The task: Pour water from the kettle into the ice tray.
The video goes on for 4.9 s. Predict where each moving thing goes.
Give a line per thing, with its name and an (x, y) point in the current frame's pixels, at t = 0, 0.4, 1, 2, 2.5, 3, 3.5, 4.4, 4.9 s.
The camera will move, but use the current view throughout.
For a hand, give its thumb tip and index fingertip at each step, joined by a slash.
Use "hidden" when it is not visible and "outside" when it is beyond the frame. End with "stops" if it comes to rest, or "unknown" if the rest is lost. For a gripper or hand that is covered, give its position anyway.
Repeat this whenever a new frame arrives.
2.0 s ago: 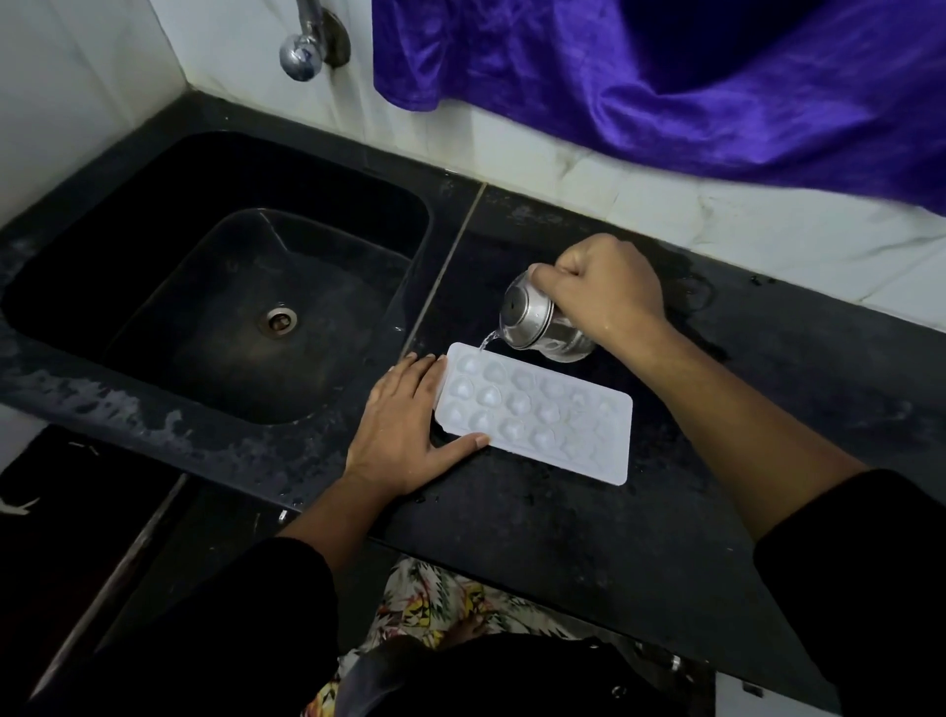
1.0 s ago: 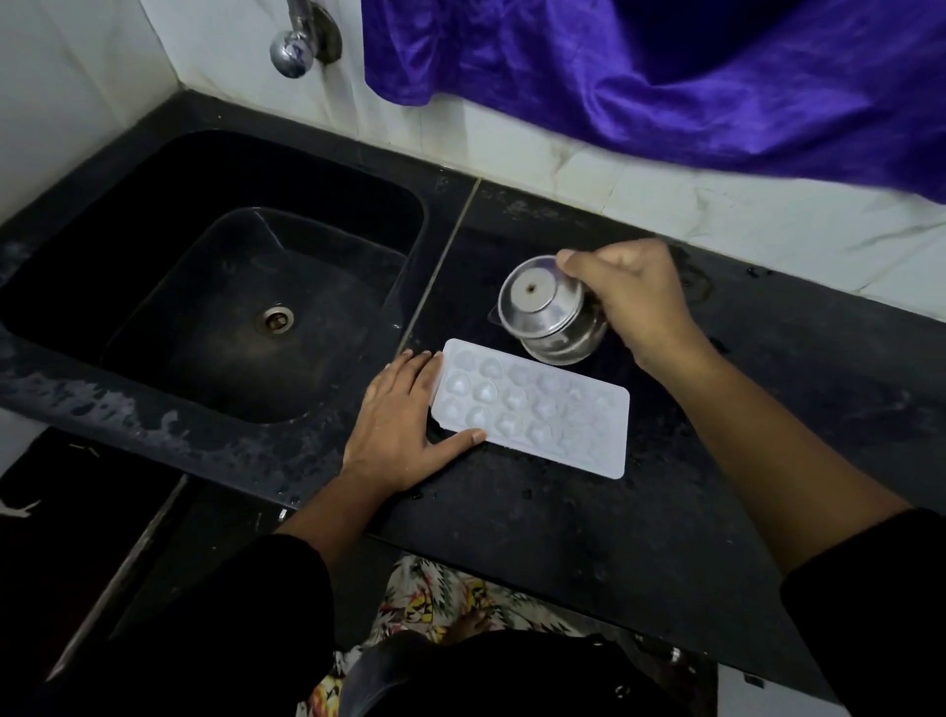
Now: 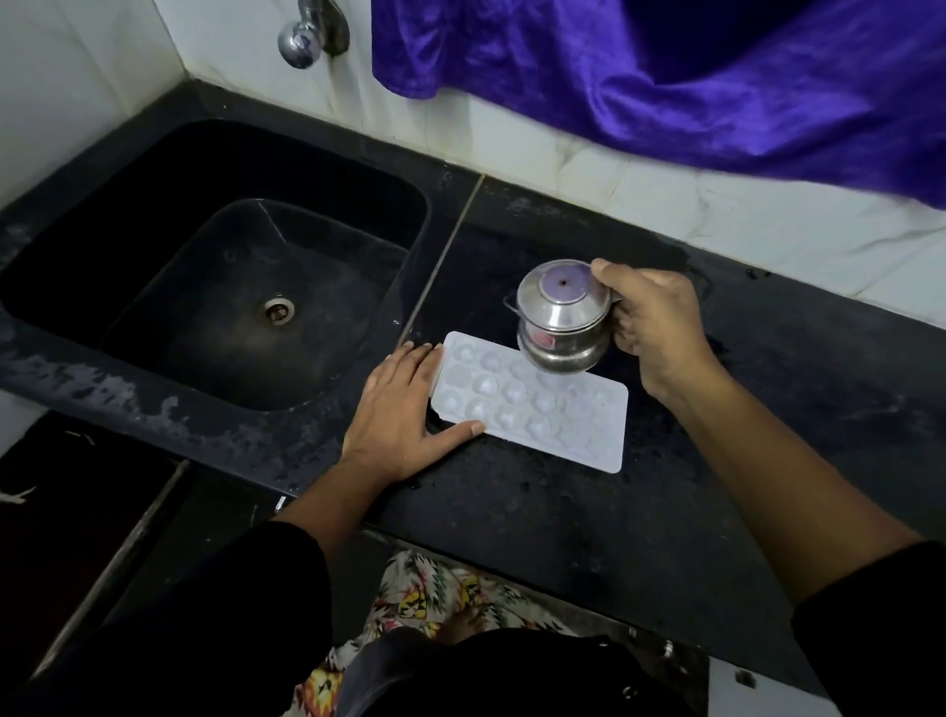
small steel kettle: (565, 315) (581, 332) (576, 339) (588, 359) (621, 352) (658, 348) (618, 365) (676, 380) (680, 383)
right hand: (593, 264)/(612, 305) (584, 279)/(628, 328) (573, 286)/(615, 329) (582, 303)/(624, 345) (627, 293)/(659, 340) (679, 290)/(700, 348) (620, 311)/(656, 354) (681, 329)/(723, 381) (691, 333)/(726, 384)

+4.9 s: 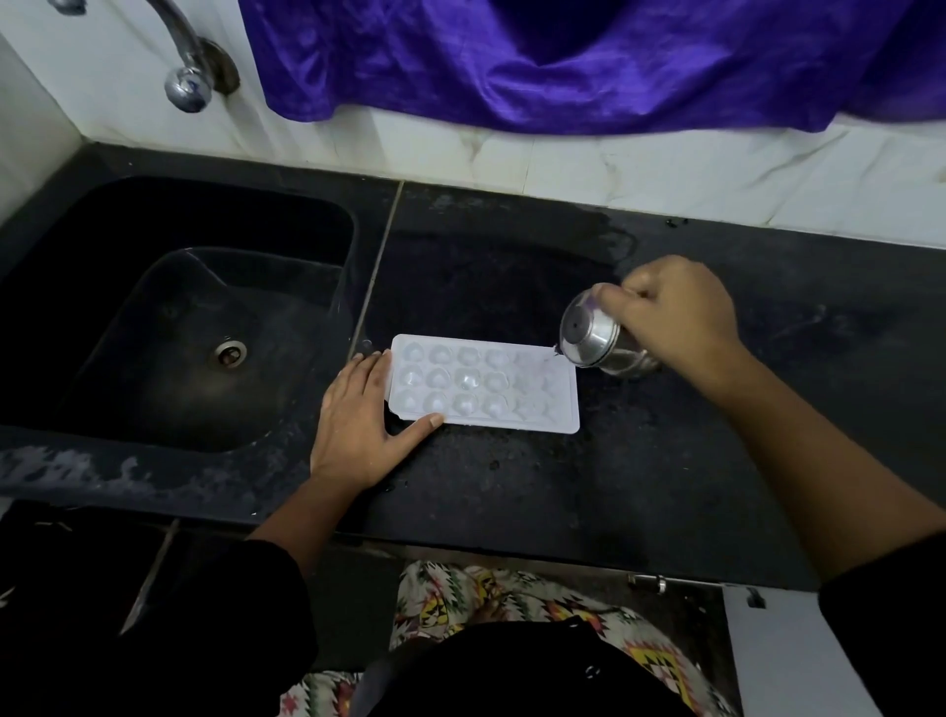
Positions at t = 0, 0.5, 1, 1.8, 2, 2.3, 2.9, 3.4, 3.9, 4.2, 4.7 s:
small steel kettle: (606, 334) (669, 325) (621, 351) (671, 357) (651, 365) (625, 368) (630, 341) (573, 375) (623, 349) (590, 340) (543, 361)
right hand: (605, 286)/(645, 326) (703, 275)/(715, 319) (619, 302)/(660, 335) (679, 311)/(720, 359) (644, 319)/(696, 356) (620, 322)/(664, 356) (651, 289)/(671, 340) (563, 325)/(594, 354) (642, 295)/(672, 347) (592, 291)/(639, 337) (530, 312)/(567, 344)

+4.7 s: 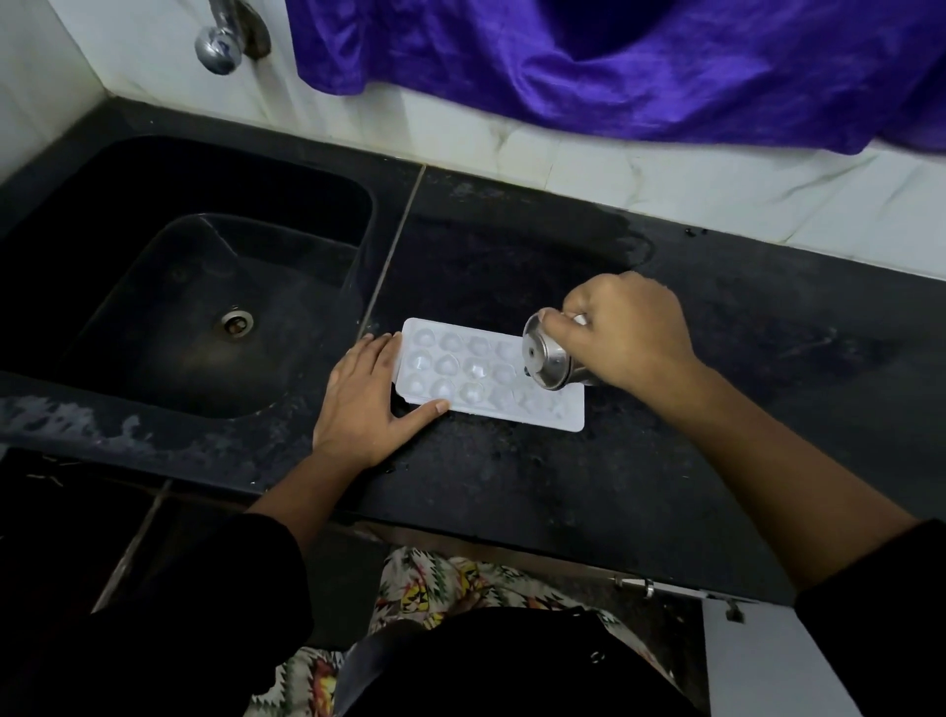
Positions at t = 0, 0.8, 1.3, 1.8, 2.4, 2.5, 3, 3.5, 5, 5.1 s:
small steel kettle: (557, 356) (538, 346) (520, 349) (541, 321) (484, 343) (495, 336) (500, 314) (440, 343) (541, 214) (541, 211)
right hand: (549, 306)/(583, 341) (533, 298)/(578, 333) (514, 302)/(556, 332) (545, 265)/(589, 314) (466, 293)/(502, 321) (487, 286)/(531, 316) (491, 264)/(545, 298) (417, 288)/(458, 317) (538, 228)/(525, 232) (540, 223)/(532, 229)

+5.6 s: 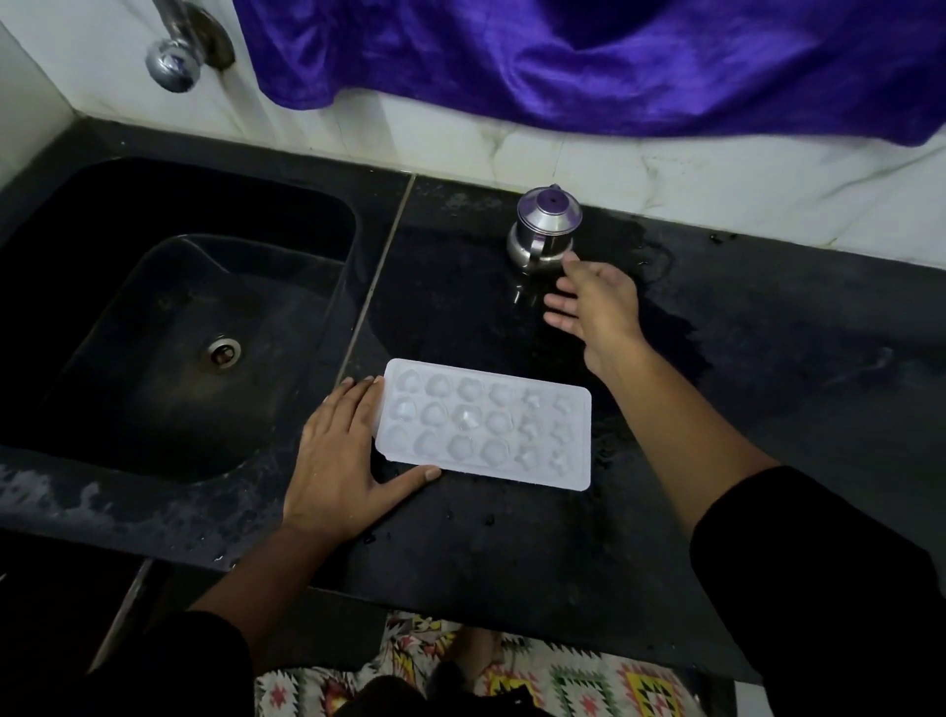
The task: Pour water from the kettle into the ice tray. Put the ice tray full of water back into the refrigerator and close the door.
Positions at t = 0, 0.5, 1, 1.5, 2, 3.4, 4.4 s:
white plastic ice tray: (485, 423) (485, 423) (483, 420) (402, 437) (148, 553) outside hidden
left hand: (434, 462)/(376, 379) (433, 465)/(372, 381) (414, 435)/(391, 395) (230, 441)/(265, 449) outside unknown
right hand: (566, 256)/(564, 271) (617, 405)/(607, 399) (594, 427)/(579, 420) (521, 421)/(507, 407) (289, 486)/(276, 483) outside unknown

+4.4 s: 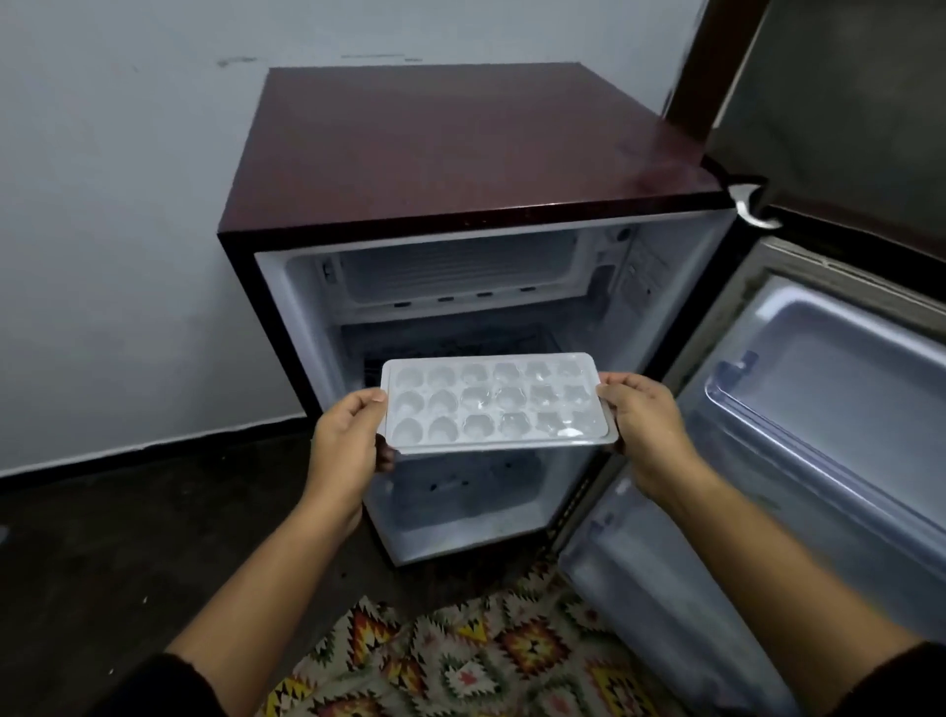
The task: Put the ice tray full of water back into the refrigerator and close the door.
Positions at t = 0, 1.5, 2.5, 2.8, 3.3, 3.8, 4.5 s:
white plastic ice tray: (495, 401) (463, 272) (451, 251) stops
left hand: (380, 395)/(394, 393) (379, 298)/(375, 278) (452, 331)/(410, 278) (459, 346)/(413, 297) (519, 477)/(484, 398) (859, 676)/(816, 525) outside
right hand: (602, 393)/(583, 389) (553, 275)/(549, 253) (493, 303)/(516, 260) (495, 333)/(518, 296) (565, 470)/(597, 427) outside outside

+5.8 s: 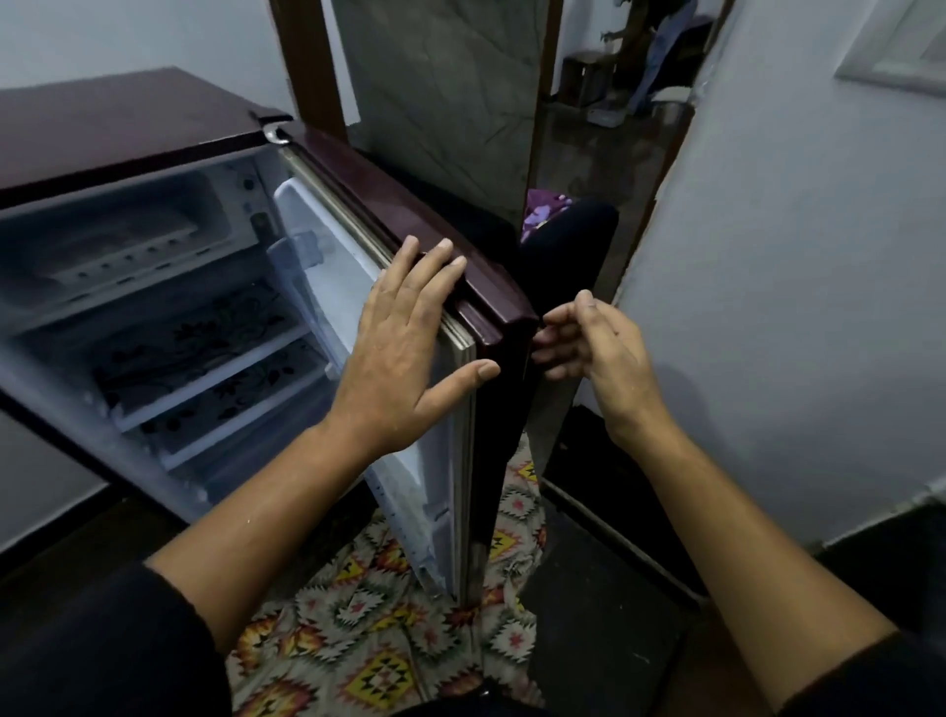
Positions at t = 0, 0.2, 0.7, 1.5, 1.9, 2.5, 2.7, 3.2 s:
maroon refrigerator door: (418, 407) (375, 401) (259, 407) (194, 331) (174, 324) (109, 331) (112, 325) (97, 350)
left hand: (491, 350)/(451, 260) (371, 384)/(332, 300) (57, 464)/outside outside outside outside outside outside
right hand: (579, 294)/(547, 320) (489, 315)/(469, 336) (178, 405)/(193, 456) outside outside outside outside outside

